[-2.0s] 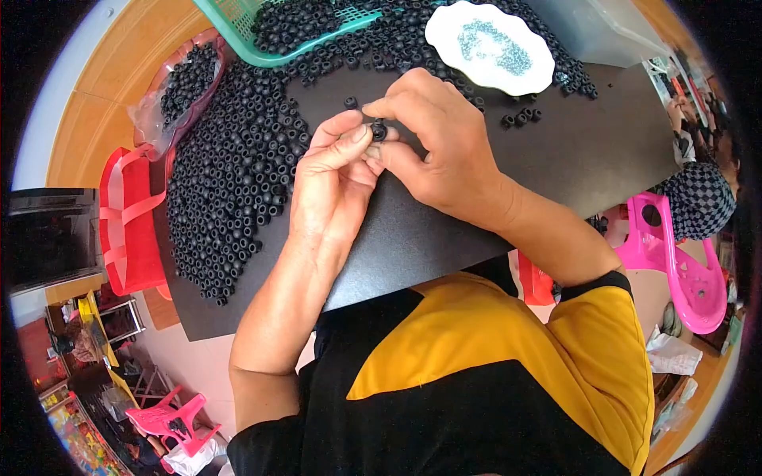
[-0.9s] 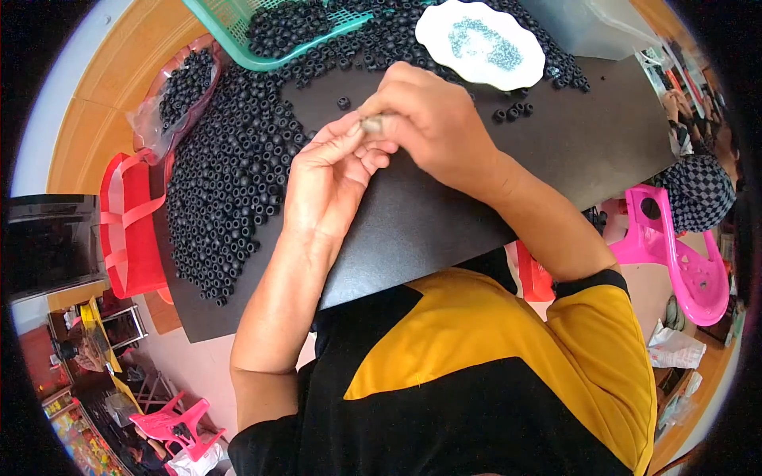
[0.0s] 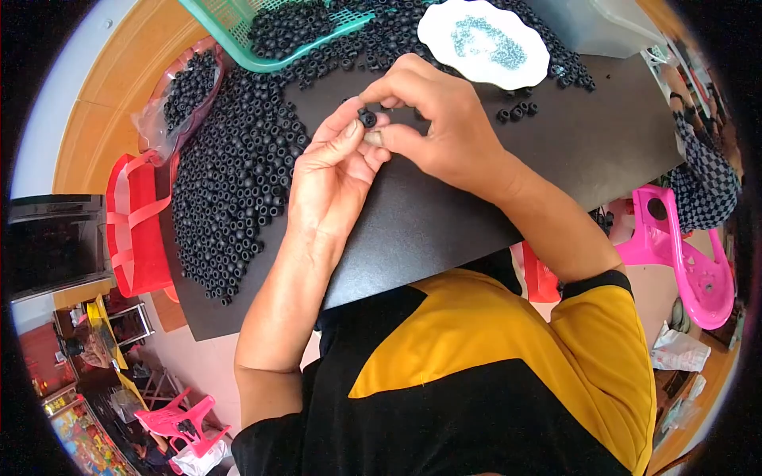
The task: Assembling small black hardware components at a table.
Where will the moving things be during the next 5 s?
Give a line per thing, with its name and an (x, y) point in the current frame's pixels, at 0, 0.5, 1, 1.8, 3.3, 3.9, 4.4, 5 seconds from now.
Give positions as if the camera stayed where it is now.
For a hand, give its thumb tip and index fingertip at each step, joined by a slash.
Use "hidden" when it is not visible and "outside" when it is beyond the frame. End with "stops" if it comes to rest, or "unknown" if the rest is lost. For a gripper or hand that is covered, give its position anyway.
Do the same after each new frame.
black round plastic bead: (368, 118) (371, 118) (371, 122) (380, 134) hidden hidden hidden hidden
left hand: (349, 120)/(359, 103) (352, 120)/(367, 104) (353, 122)/(376, 119) (362, 129)/(376, 127) unknown
right hand: (385, 120)/(373, 98) (389, 122)/(373, 102) (383, 131)/(370, 106) (381, 148)/(380, 120) (426, 46)/(429, 41) (456, 16)/(449, 14) (470, 7)/outside (476, 4)/(472, 0)

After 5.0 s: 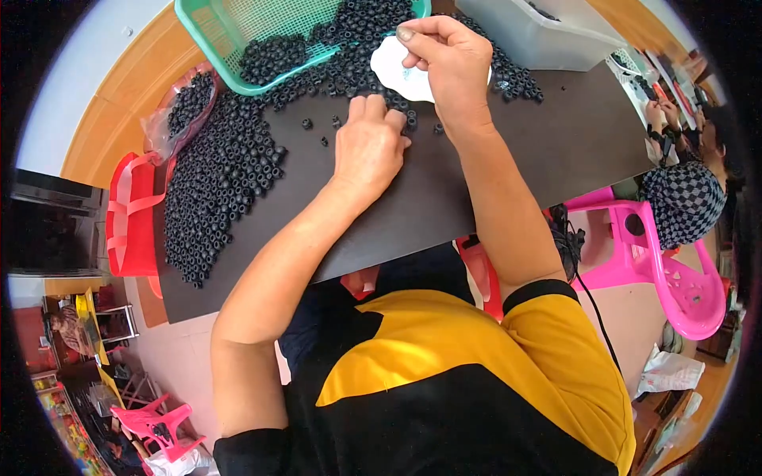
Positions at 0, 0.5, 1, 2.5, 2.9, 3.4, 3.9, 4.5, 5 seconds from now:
black round plastic bead: hidden (338, 118) (315, 140) (329, 140) (321, 138) (323, 139) (322, 139) (319, 136) (339, 146)
left hand: (402, 138)/(399, 123) (327, 118)/(341, 107) (304, 143)/(314, 129) (316, 144)/(328, 130) (311, 141)/(325, 127) (316, 142)/(326, 132) (316, 143)/(323, 133) (312, 144)/(314, 133) (326, 147)/(336, 137)
right hand: (402, 32)/(401, 29) (391, 45)/(390, 41) (331, 135)/(321, 123) (396, 65)/(400, 64) (331, 132)/(327, 123) (330, 122)/(318, 121) (338, 125)/(319, 122) (334, 134)/(322, 121) (345, 123)/(342, 116)

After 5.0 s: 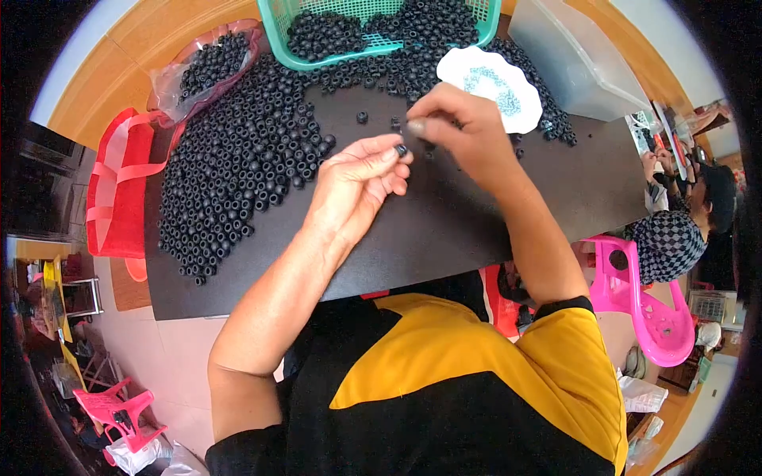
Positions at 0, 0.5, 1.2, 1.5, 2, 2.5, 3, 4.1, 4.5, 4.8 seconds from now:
black round plastic bead: (401, 150) (446, 202) (417, 160) (378, 132) stops
left hand: (389, 149)/(398, 140) (438, 193)/(440, 190) (403, 156)/(413, 152) (363, 133)/(374, 125) (367, 133)/(375, 127) (367, 135)/(376, 129) (364, 134)/(376, 129) stops
right hand: (418, 129)/(416, 120) (408, 111)/(403, 105) (404, 123)/(400, 116) (411, 118)/(407, 107) (402, 131)/(400, 119) (397, 131)/(388, 122) (396, 127)/(387, 121) (395, 123)/(386, 119) (390, 120)/(381, 113) (391, 119)/(386, 116)

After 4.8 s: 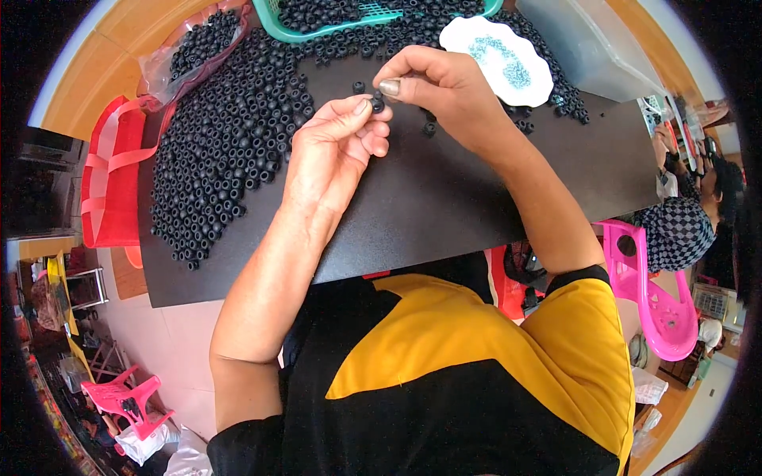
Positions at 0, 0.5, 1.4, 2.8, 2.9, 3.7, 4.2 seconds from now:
left hand: (358, 102)/(368, 102) (353, 100)/(361, 98) (363, 100)/(379, 102) (232, 19)/(243, 25) (199, 19)/(211, 19) (399, 133)/(396, 112) (403, 100)/(411, 96)
right hand: (390, 87)/(385, 85) (383, 101)/(382, 83) (389, 101)/(387, 83) (436, 54)/(440, 29) (436, 42)/(439, 20) (441, 37)/(448, 30) (441, 38)/(444, 28)

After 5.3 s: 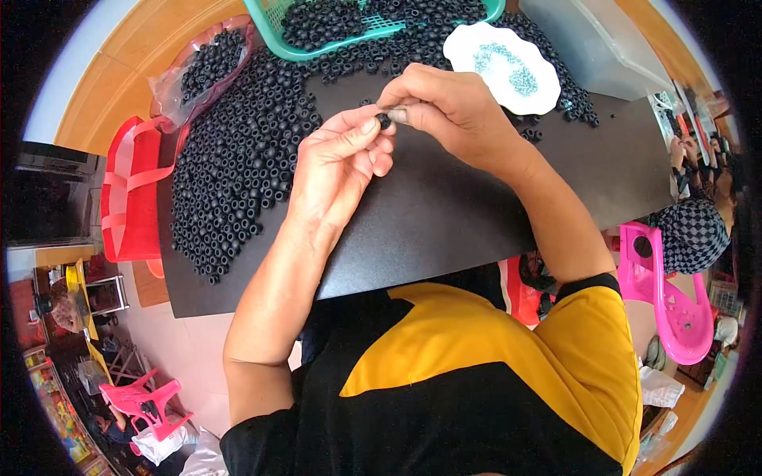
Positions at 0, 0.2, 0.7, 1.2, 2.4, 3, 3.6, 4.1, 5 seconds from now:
black round plastic bead: (383, 120) (377, 117) (378, 118) (378, 120) (366, 107) hidden hidden hidden hidden
black round plastic bead: hidden hidden hidden hidden hidden hidden hidden (432, 134) (377, 113)
left hand: (367, 117)/(379, 111) (363, 115)/(372, 110) (362, 111)/(371, 113) (363, 112)/(370, 116) (356, 111)/(354, 110) (354, 128)/(348, 114) (368, 129)/(361, 113) (415, 152)/(414, 129) (365, 114)/(389, 112)
right hand: (400, 111)/(392, 100) (398, 112)/(391, 102) (398, 115)/(388, 107) (385, 129)/(390, 111) (400, 100)/(395, 93) (464, 61)/(469, 59) (473, 126)/(473, 114) (446, 132)/(448, 132) (417, 113)/(409, 104)

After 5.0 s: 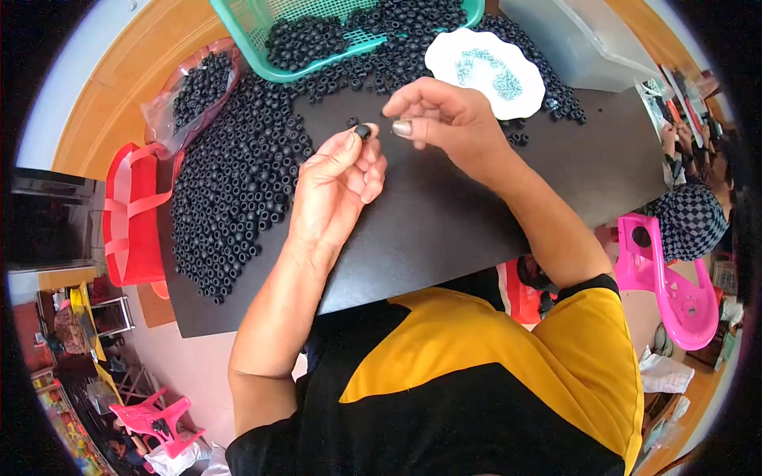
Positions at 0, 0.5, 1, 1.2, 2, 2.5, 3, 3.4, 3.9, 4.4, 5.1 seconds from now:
black round plastic bead: (362, 131) (385, 137) (381, 143) (382, 144) (427, 187) (422, 185) (420, 182) (417, 180) (411, 172) (405, 164) (392, 151)
left hand: (351, 133)/(374, 129) (365, 139)/(380, 147) (364, 147)/(379, 136) (366, 148)/(373, 138) (419, 182)/(424, 181) (413, 184)/(420, 177) (409, 181)/(417, 175) (404, 176)/(417, 171) (399, 168)/(414, 161) (391, 162)/(407, 154) (376, 151)/(393, 140)
right hand: (401, 129)/(393, 120) (393, 147)/(382, 133) (390, 152)/(382, 136) (389, 156)/(385, 138) (445, 86)/(445, 78) (499, 61)/(496, 55) (504, 73)/(496, 66) (508, 92)/(497, 84) (490, 90)/(482, 85) (484, 93)/(478, 92) (481, 106)/(480, 105)

